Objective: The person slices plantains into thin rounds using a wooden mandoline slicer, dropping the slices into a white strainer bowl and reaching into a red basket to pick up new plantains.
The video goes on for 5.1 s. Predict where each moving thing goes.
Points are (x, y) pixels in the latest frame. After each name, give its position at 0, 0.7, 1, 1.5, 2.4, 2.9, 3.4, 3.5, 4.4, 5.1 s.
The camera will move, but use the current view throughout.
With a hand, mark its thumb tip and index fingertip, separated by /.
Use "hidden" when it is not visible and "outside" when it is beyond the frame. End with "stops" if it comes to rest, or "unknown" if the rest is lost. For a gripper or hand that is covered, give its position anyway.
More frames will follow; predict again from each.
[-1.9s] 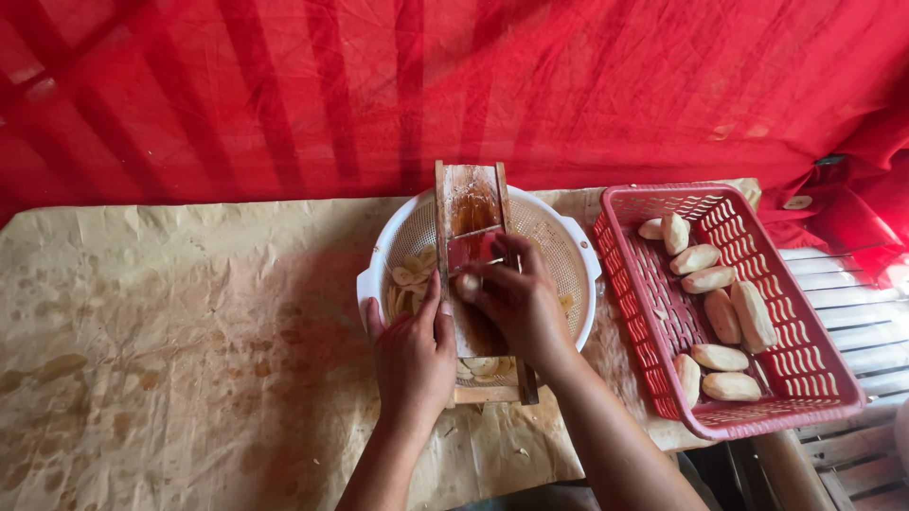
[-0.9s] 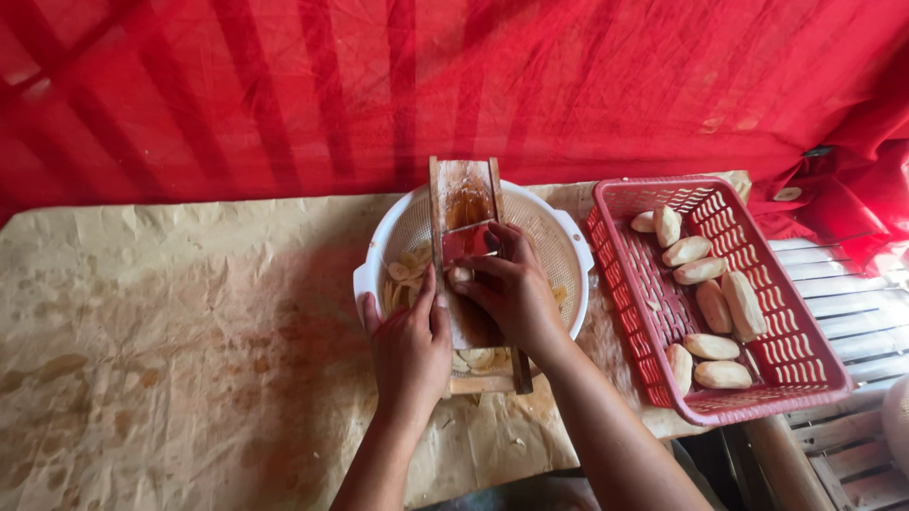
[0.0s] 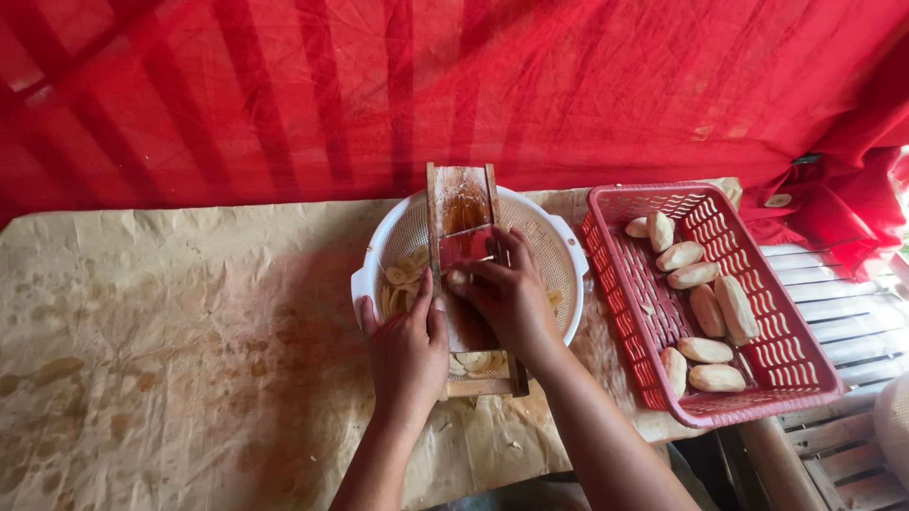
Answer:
short peeled plantain piece: (457, 280) (484, 251) (470, 274) (467, 276) (461, 279) (465, 257) (463, 246) (459, 270) (457, 295) (453, 286)
right hand: (458, 293)/(461, 267) (481, 258)/(486, 239) (480, 283)/(483, 262) (465, 274)/(476, 259) (470, 284)/(456, 267) (470, 263)/(465, 249) (463, 251)/(463, 230) (461, 282)/(459, 260) (456, 304)/(454, 278) (454, 296)/(456, 271)

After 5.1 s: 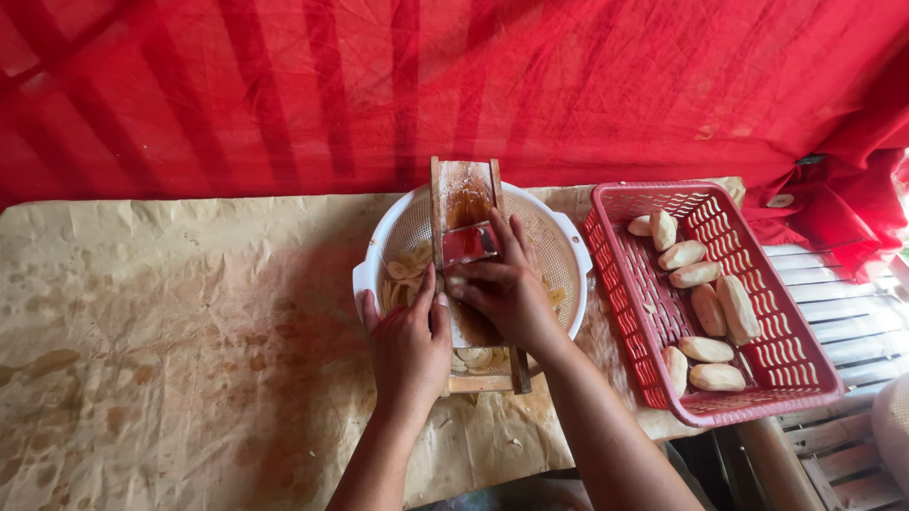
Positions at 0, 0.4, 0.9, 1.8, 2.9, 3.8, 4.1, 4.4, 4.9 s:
short peeled plantain piece: (456, 282) (458, 262) (466, 234) (464, 268) (465, 297) (468, 271) (474, 256) (474, 242) (467, 264)
right hand: (457, 293)/(459, 268) (456, 274)/(456, 253) (461, 238)/(468, 217) (460, 303)/(461, 280) (496, 261)/(495, 245) (467, 280)/(471, 261) (474, 267)/(480, 248) (473, 243)/(484, 228) (466, 268)/(474, 252)

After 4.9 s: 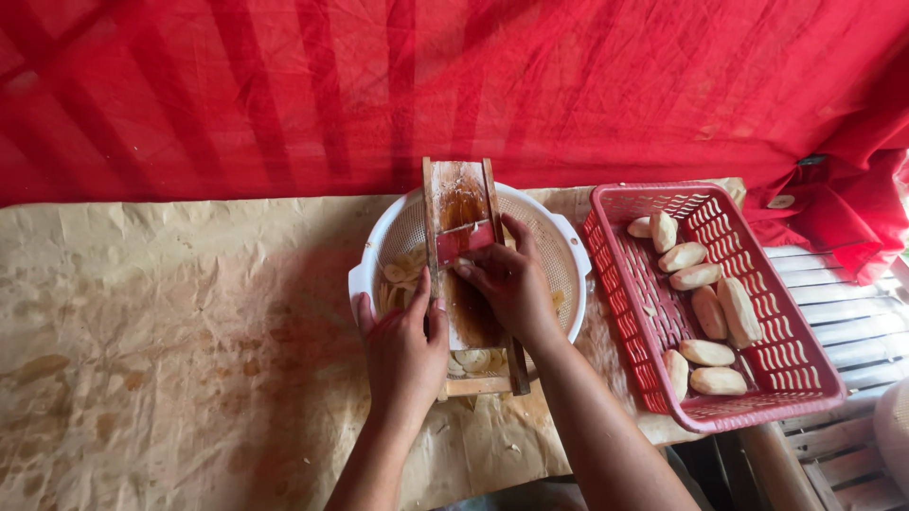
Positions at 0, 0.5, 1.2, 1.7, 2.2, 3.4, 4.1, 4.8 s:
short peeled plantain piece: (463, 265) (462, 244) (460, 245) (451, 278) (454, 261) (459, 250) (468, 261) hidden
right hand: (462, 270)/(470, 253) (459, 247)/(470, 233) (457, 252)/(467, 234) (454, 285)/(457, 265) (454, 269)/(461, 253) (457, 257)/(467, 244) (464, 262)/(473, 253) (477, 153)/(482, 148)

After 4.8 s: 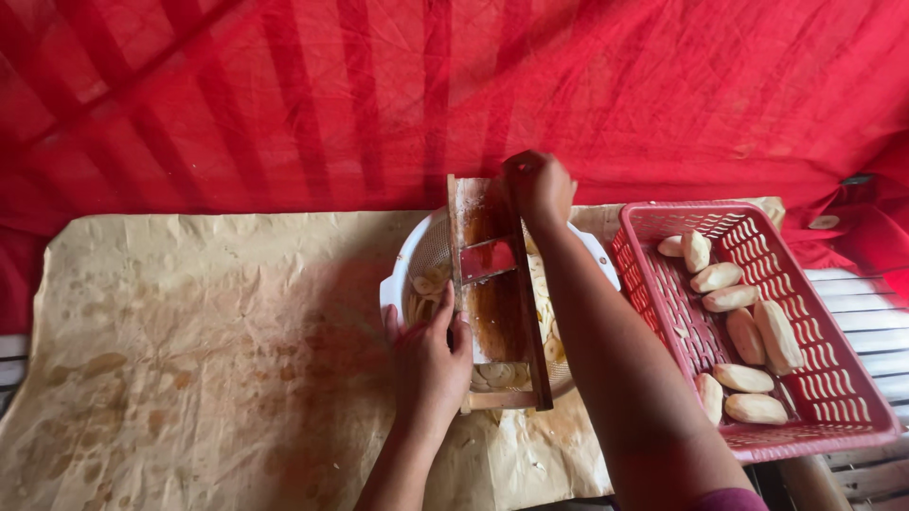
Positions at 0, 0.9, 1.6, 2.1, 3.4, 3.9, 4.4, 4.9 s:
whole peeled plantain: (695, 251) (700, 210) (522, 227) (515, 271) (485, 221) (483, 220) (489, 238) (498, 269)
right hand: (507, 170)/(512, 166) (723, 205)/(710, 204) (507, 227)/(525, 196) (502, 283)/(523, 257) (482, 238)/(495, 195) (480, 231)/(493, 194) (489, 260)/(505, 212) (491, 289)/(510, 248)

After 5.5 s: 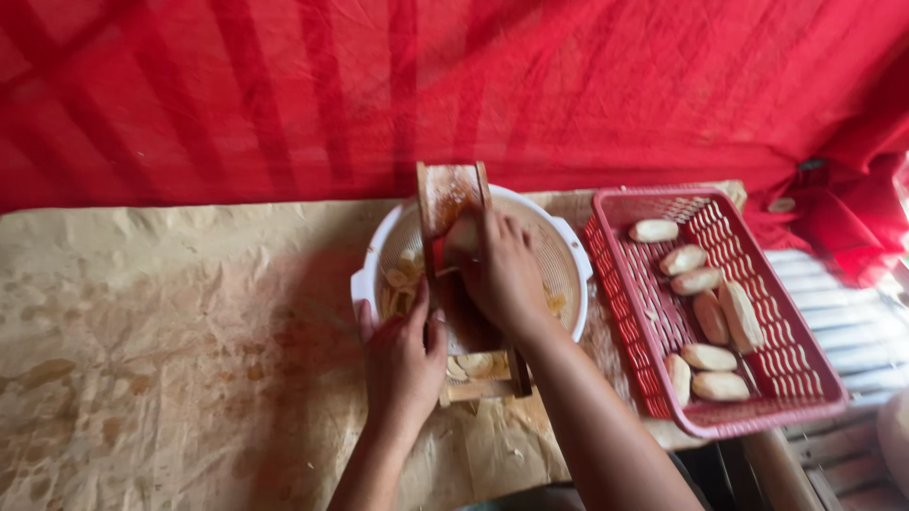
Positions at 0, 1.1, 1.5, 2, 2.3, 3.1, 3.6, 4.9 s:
wooden mandoline slicer: (464, 281) (464, 281) (418, 241) (427, 251) (489, 293) (490, 289) (493, 298) (492, 289)
whole peeled plantain: (463, 237) (464, 236) (537, 213) (525, 252) (570, 288) (498, 324) (492, 274) (489, 329)
left hand: (439, 316)/(425, 276) (444, 321)/(421, 278) (374, 270)/(383, 249) (382, 262)/(402, 241) (463, 327)/(446, 287) (463, 324)/(447, 286) (460, 330)/(448, 292) (456, 323)/(451, 291)
right hand: (464, 256)/(478, 208) (462, 255)/(481, 200) (534, 214)/(550, 190) (511, 273)/(524, 235) (565, 295)/(588, 260) (495, 336)/(507, 286) (487, 290)/(497, 247) (487, 346)/(494, 293)

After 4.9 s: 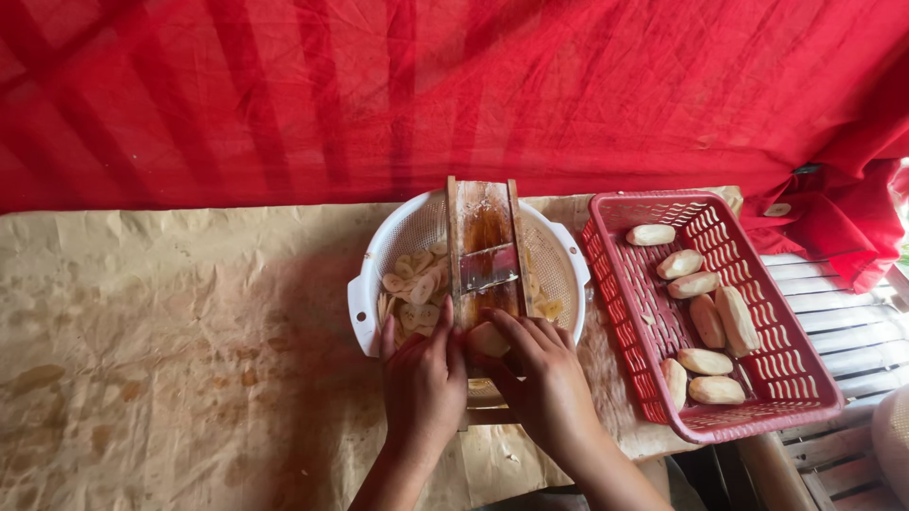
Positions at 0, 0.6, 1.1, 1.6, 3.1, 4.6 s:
wooden mandoline slicer: (490, 298) (490, 300) (489, 301) (490, 303) (494, 307) (442, 288)
whole peeled plantain: (487, 339) (492, 340) (488, 306) (490, 260) (489, 246) (514, 267)
left hand: (453, 333)/(448, 300) (455, 335)/(448, 300) (454, 335)/(449, 298) (454, 336)/(447, 300) (469, 345)/(453, 301) (398, 308)/(414, 305)
right hand: (485, 356)/(492, 302) (490, 362)/(496, 306) (488, 330)/(495, 281) (485, 280)/(491, 233) (479, 266)/(490, 221) (498, 261)/(488, 252)

